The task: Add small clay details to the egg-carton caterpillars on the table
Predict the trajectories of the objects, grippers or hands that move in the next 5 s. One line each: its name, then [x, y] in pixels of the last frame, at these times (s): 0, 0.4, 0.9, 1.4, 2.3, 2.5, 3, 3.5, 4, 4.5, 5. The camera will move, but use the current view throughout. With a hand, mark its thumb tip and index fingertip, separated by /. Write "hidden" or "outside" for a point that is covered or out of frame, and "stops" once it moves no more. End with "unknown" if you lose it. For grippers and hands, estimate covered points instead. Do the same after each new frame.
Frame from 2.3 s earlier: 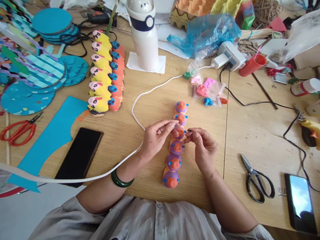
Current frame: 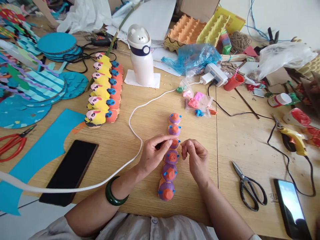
left hand: [173, 140]/[178, 138] [177, 145]/[181, 141] [179, 146]/[182, 146] [176, 143]/[180, 139] [178, 146]/[181, 141] [178, 146]/[180, 146] [175, 141]/[179, 139] [176, 144]/[177, 146] [176, 144]/[178, 145] [172, 139]/[177, 142] [172, 137]/[176, 142]
right hand: [187, 141]/[182, 147] [184, 143]/[178, 152] [182, 146]/[180, 159] [183, 142]/[182, 146] [182, 142]/[179, 151] [181, 142]/[179, 153] [181, 144]/[178, 150] [178, 146]/[178, 147] [178, 145]/[177, 149] [180, 143]/[179, 147] [182, 140]/[181, 145]

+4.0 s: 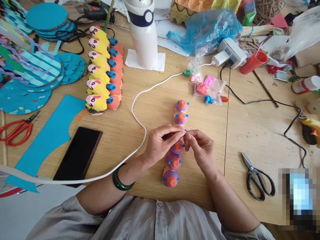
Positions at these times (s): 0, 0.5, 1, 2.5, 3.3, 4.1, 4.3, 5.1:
left hand: [184, 133]/[185, 134] [179, 127]/[185, 131] [180, 125]/[184, 131] [182, 130]/[186, 130] [182, 128]/[188, 128] [184, 132]/[186, 128] [183, 131]/[186, 130] [184, 131]/[185, 131]
right hand: [186, 134]/[184, 138] [188, 132]/[186, 136] [191, 129]/[188, 134] [189, 130]/[186, 138] [187, 132]/[185, 136] stops

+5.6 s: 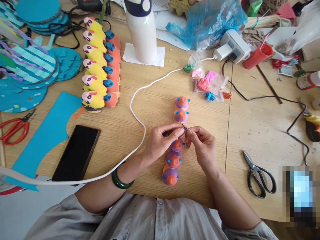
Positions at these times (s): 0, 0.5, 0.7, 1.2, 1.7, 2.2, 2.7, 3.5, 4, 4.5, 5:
thin dark clay strand: [184, 127] [184, 127] [184, 127] [183, 127] [185, 129] [186, 128] [184, 130] [184, 128] [186, 130] [186, 129] [192, 114]
left hand: [185, 129]/[186, 127] [185, 130]/[187, 128] [183, 127]/[186, 127] [182, 126]/[184, 127] [184, 127]/[186, 128] [184, 130]/[187, 131] [183, 127]/[177, 142] [182, 126]/[181, 136] [184, 129]/[188, 132] [183, 131]/[189, 128] [180, 128]/[186, 125]
right hand: [187, 128]/[186, 136] [186, 129]/[185, 136] [187, 128]/[186, 135] [186, 129]/[184, 133] [187, 129]/[186, 134] [187, 131]/[187, 131] [187, 134]/[184, 131] [190, 130]/[187, 129] [187, 130]/[186, 134] [187, 130]/[187, 134] [192, 113]/[194, 119]

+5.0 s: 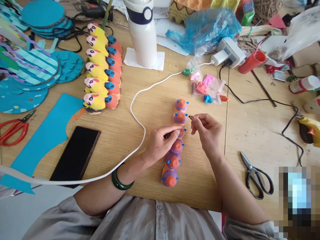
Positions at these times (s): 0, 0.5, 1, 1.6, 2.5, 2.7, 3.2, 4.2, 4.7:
dark clay lump: [167, 136] [165, 133] [166, 133] [165, 132] [163, 131] [167, 133] hidden hidden hidden
thin dark clay strand: [190, 117] [184, 104] [184, 103] [187, 99] stops
left hand: [180, 130]/[185, 128] [178, 127]/[183, 126] [177, 127]/[183, 126] [177, 126]/[183, 126] [176, 124]/[180, 122] [175, 122]/[182, 121] [189, 134]/[193, 124] [176, 132]/[176, 137] [173, 128]/[174, 133]
right hand: [191, 116]/[192, 122] [184, 103]/[188, 108] [184, 104]/[187, 109] [192, 102]/[194, 108] [196, 115]/[190, 109] [194, 125]/[188, 120] [178, 140]/[176, 137] [193, 132]/[190, 136] [187, 130]/[184, 134]

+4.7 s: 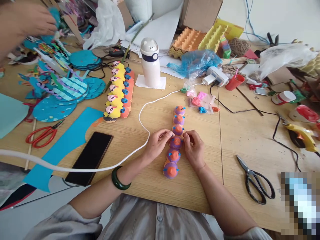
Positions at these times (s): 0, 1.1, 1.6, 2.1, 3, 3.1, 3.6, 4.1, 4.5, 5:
dark clay lump: hidden [180, 136] [181, 136] [180, 138] [179, 138] [179, 136] [179, 139] [174, 133] [170, 126] [170, 128]
left hand: [173, 131]/[173, 137] [183, 136]/[185, 134] [184, 137]/[184, 134] [181, 133]/[181, 138] [181, 134]/[180, 137] [179, 132]/[179, 136] [180, 132]/[177, 141] [180, 133]/[178, 134] [174, 126]/[176, 123] [174, 129]/[176, 128]
right hand: [185, 134]/[183, 138] [183, 139]/[183, 136] [183, 139]/[184, 137] [181, 141]/[181, 136] [183, 142]/[183, 136] [183, 142]/[184, 135] [179, 142]/[180, 136] [181, 140]/[181, 138] [184, 136]/[185, 135] [189, 133]/[185, 140]

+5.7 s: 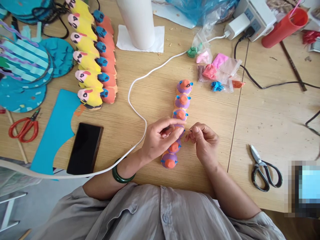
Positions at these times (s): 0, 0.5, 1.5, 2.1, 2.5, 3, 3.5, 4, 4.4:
left hand: [184, 128]/[186, 125] [186, 132]/[189, 131] [186, 133]/[190, 127] [182, 127]/[187, 123] [180, 126]/[186, 123] [186, 132]/[189, 130] [181, 126]/[186, 122] [182, 126]/[187, 120] [186, 131]/[188, 130]

